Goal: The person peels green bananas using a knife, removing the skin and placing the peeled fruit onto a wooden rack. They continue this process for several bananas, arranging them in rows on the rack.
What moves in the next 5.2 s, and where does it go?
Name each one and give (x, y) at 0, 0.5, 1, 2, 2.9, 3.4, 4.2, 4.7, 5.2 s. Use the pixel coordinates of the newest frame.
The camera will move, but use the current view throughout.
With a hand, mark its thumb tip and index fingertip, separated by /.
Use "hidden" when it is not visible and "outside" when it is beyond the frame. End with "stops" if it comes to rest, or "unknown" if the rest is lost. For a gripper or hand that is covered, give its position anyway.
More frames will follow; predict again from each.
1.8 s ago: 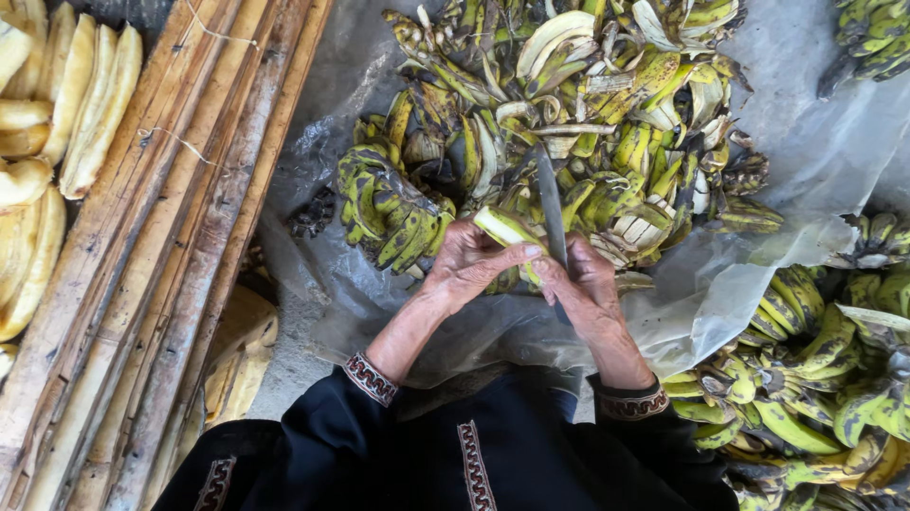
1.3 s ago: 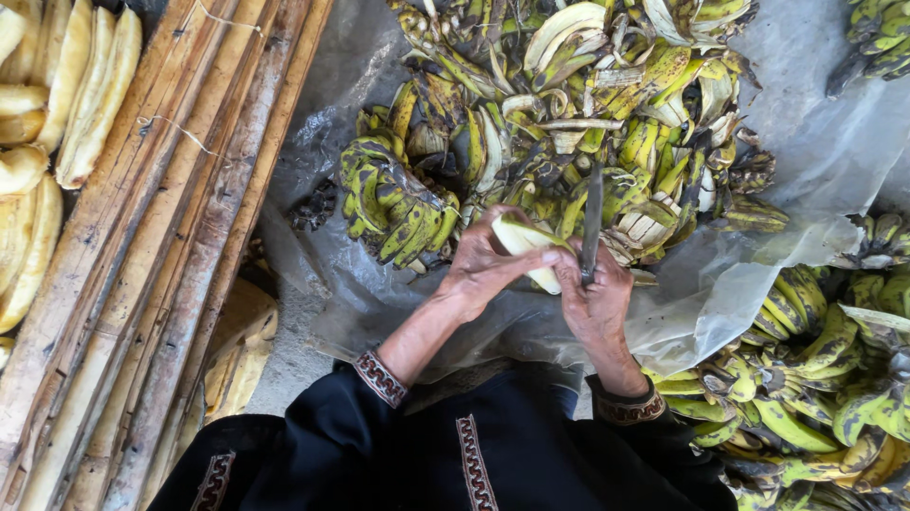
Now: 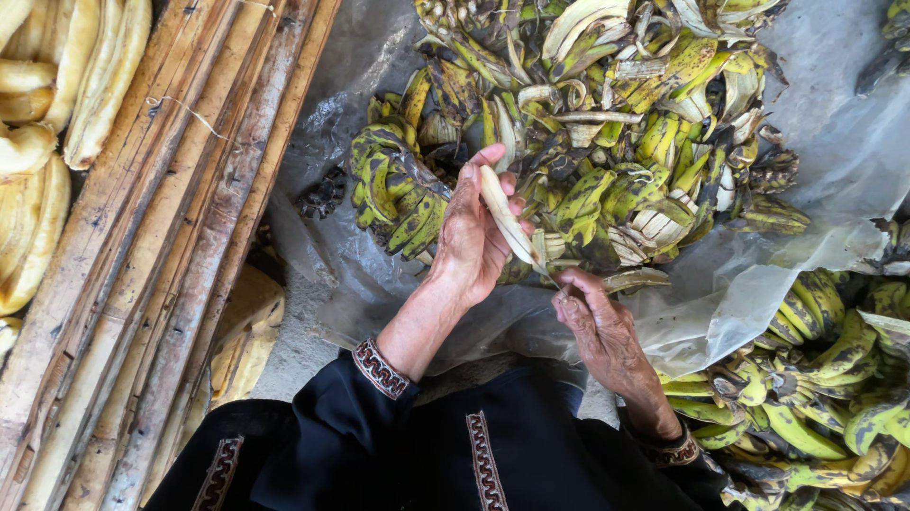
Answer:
knife with dark handle: (547, 274) (517, 251) (521, 233) (568, 201) (573, 212) (587, 224) (561, 225) (619, 226) (575, 214)
small banana: (505, 214) (521, 230) (535, 245) (481, 216) hidden hidden hidden hidden hidden
small banana: hidden hidden hidden hidden hidden (514, 156) (548, 245) (537, 237) (544, 224)
left hand: (472, 163)/(501, 152) (488, 175)/(518, 177) (504, 187)/(538, 197) (489, 194)/(499, 175) (466, 200)/(474, 169) (497, 190)/(501, 147) (542, 260)/(560, 230) (571, 250)/(551, 234) (558, 232)/(543, 194)
right hand: (567, 301)/(564, 273) (553, 285)/(555, 261) (560, 274)/(565, 250) (581, 251)/(598, 239) (584, 255)/(592, 234) (594, 254)/(587, 226) (581, 258)/(609, 219) (625, 253)/(616, 242) (574, 260)/(576, 238)

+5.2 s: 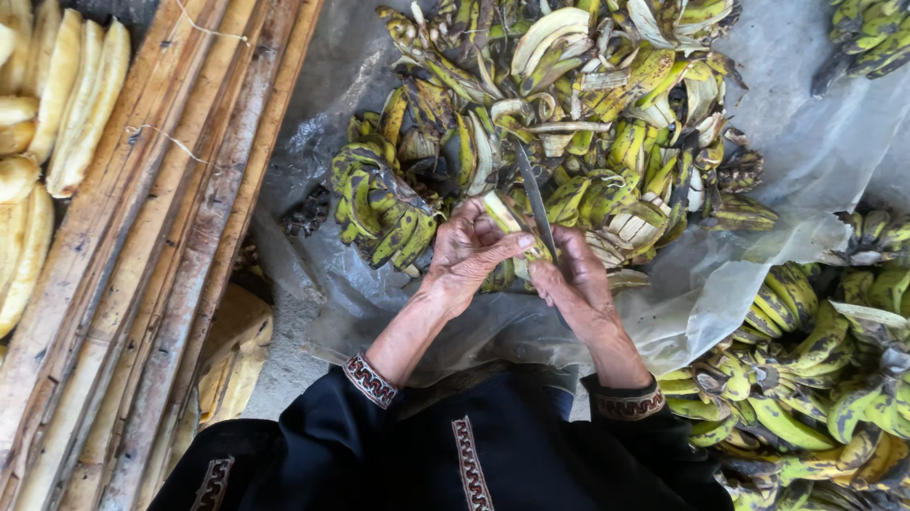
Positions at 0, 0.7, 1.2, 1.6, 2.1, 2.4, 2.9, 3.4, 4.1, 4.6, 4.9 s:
knife with dark handle: (542, 220) (616, 218) (634, 222) (519, 267) (519, 274) (502, 260) (490, 251) (498, 244) (538, 228) (566, 217) (563, 232)
small banana: (512, 231) (534, 258) (494, 243) (476, 220) (483, 224) (495, 238) (504, 248) (514, 259) (499, 248) (28, 39) hidden
left hand: (524, 238)/(509, 202) (542, 261)/(538, 209) (496, 209)/(500, 185) (417, 168)/(465, 157) (416, 171)/(477, 164) (429, 179)/(493, 181) (468, 192)/(496, 211) (473, 204)/(506, 221) (521, 230)/(518, 210) (149, 154)/(114, 116) (225, 167)/(249, 111)
right hand: (543, 265)/(545, 243) (573, 249)/(574, 242) (627, 233)/(630, 212) (548, 299)/(539, 274) (541, 298)/(537, 269) (536, 290)/(537, 267) (532, 287)/(538, 265) (539, 280)/(542, 256) (539, 260)/(550, 246) (581, 262)/(603, 240) (550, 252)/(561, 232)

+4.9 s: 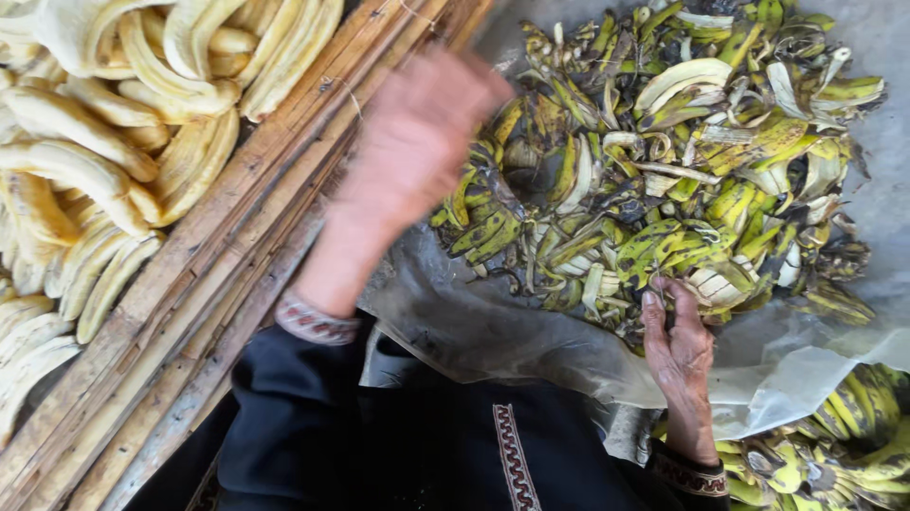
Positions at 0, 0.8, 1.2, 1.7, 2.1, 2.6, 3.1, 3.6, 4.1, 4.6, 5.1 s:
knife with dark handle: (669, 282) (655, 310) (653, 292) (642, 280) (650, 285) (677, 297) (750, 314) (642, 278) (725, 298) (763, 310) (659, 297)
small banana: hidden hidden (567, 260) (629, 285) (633, 295) (633, 300) (575, 232) (602, 277) (633, 314) (653, 325) (623, 311)
left hand: (427, 143)/(473, 105) (524, 241)/(552, 234) (549, 241)/(567, 227) (627, 292)/(634, 270) (629, 303)/(640, 271) (649, 337)/(645, 284) (601, 234)/(597, 223) (644, 288)/(628, 260) (648, 326)/(646, 263) (660, 317)/(663, 270) (630, 304)/(650, 265)
right hand: (653, 297)/(667, 283) (638, 318)/(657, 293) (647, 321)/(653, 299) (658, 322)/(686, 278) (664, 322)/(703, 286) (686, 321)/(673, 307) (732, 331)/(724, 318) (629, 304)/(623, 295) (664, 312)/(663, 309) (710, 307)/(701, 289) (632, 311)/(649, 302)

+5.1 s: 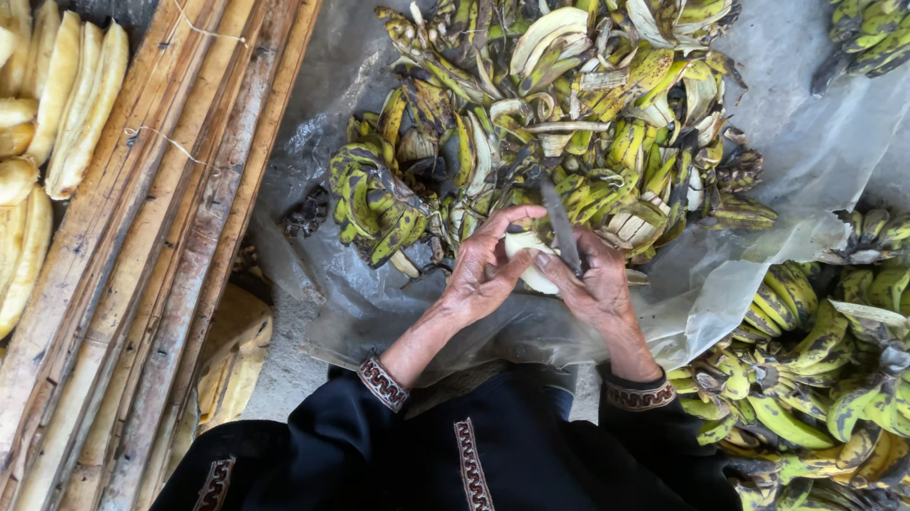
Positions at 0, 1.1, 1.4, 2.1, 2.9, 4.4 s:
knife with dark handle: (563, 234) (512, 264) (515, 274) (506, 246) (485, 215) (531, 209)
small banana: (530, 261) (470, 221) (485, 231) (520, 254) (511, 258) hidden
left hand: (534, 253)/(539, 207) (424, 173)/(456, 175) (448, 182)/(474, 189) (489, 198)/(514, 215) (501, 215)/(515, 217) (425, 189)/(442, 158)
right hand: (541, 257)/(555, 243) (539, 296)/(532, 274) (533, 292)/(531, 271) (532, 286)/(546, 260) (536, 260)/(542, 244) (544, 247)/(551, 226)

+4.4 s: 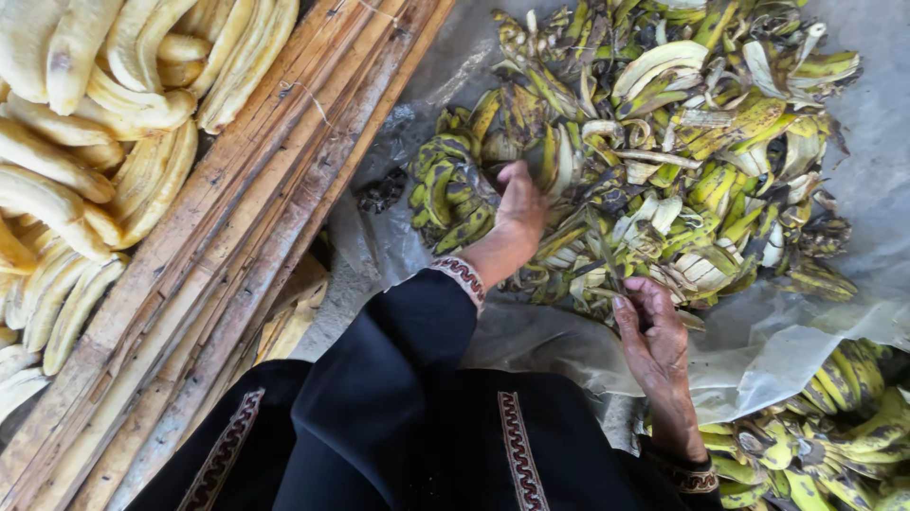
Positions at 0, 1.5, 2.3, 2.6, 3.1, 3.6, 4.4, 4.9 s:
knife with dark handle: (611, 263) (628, 267) (740, 305) (633, 275) (665, 284) (764, 297) (607, 310) (586, 284)
small banana: hidden (607, 290) (568, 225) (601, 271) (610, 296) (594, 298) (570, 251) (586, 269)
left hand: (506, 220)/(529, 195) (601, 308)/(623, 279) (575, 219)/(576, 208) (619, 280)/(624, 244) (640, 320)/(650, 258) (618, 298)/(630, 251) (527, 190)/(576, 190) (543, 202)/(602, 206)
right hand: (617, 301)/(628, 283) (641, 311)/(663, 285) (723, 316)/(716, 303) (625, 309)/(623, 293) (638, 301)/(639, 297) (716, 297)/(712, 293) (625, 340)/(625, 312) (617, 327)/(624, 303)

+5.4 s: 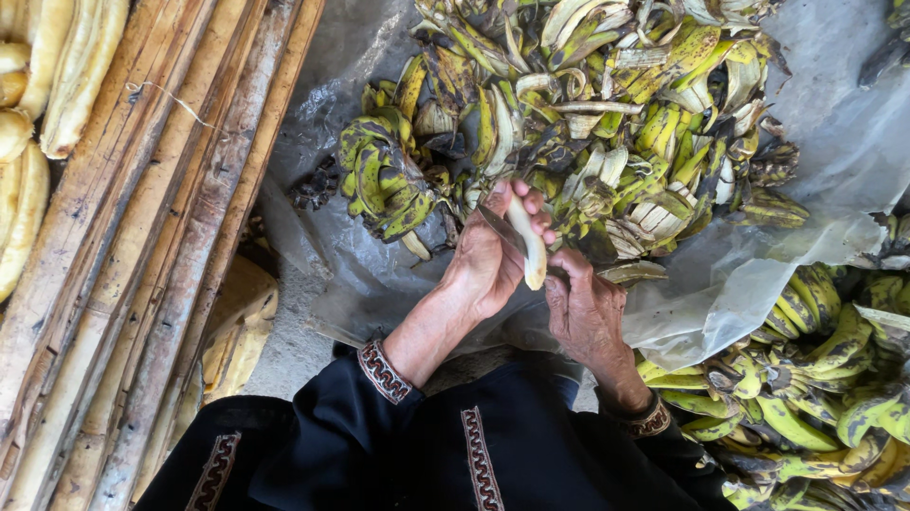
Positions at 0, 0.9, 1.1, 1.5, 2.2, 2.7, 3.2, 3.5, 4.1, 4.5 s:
knife with dark handle: (509, 234) (498, 202) (522, 190) (576, 163) (578, 189) (549, 266) (603, 262) (603, 272) (568, 163) hidden
small banana: (528, 240) (534, 248) (528, 240) (446, 168) (196, 120) outside outside hidden hidden hidden
dark-spotted green banana bunch: (385, 176) (385, 176) (385, 176) (385, 176) (385, 176) (393, 169) (507, 172) (542, 203) (395, 283) (396, 250)
left hand: (497, 179)/(522, 195) (470, 193)/(525, 211) (533, 211)/(536, 203) (464, 187)/(464, 163) outside (393, 155)/(406, 148) (482, 151)/(461, 122) (490, 185)/(484, 159) (401, 266)/(414, 227) (400, 245)/(413, 213)
right hand: (549, 275)/(560, 252) (557, 267)/(560, 235) (553, 259)/(560, 234) (582, 225)/(608, 207) (552, 225)/(564, 206) (530, 259)/(532, 250) (584, 257)/(584, 250) (588, 269)/(602, 246) (577, 214)/(584, 169) (613, 229)/(626, 194)

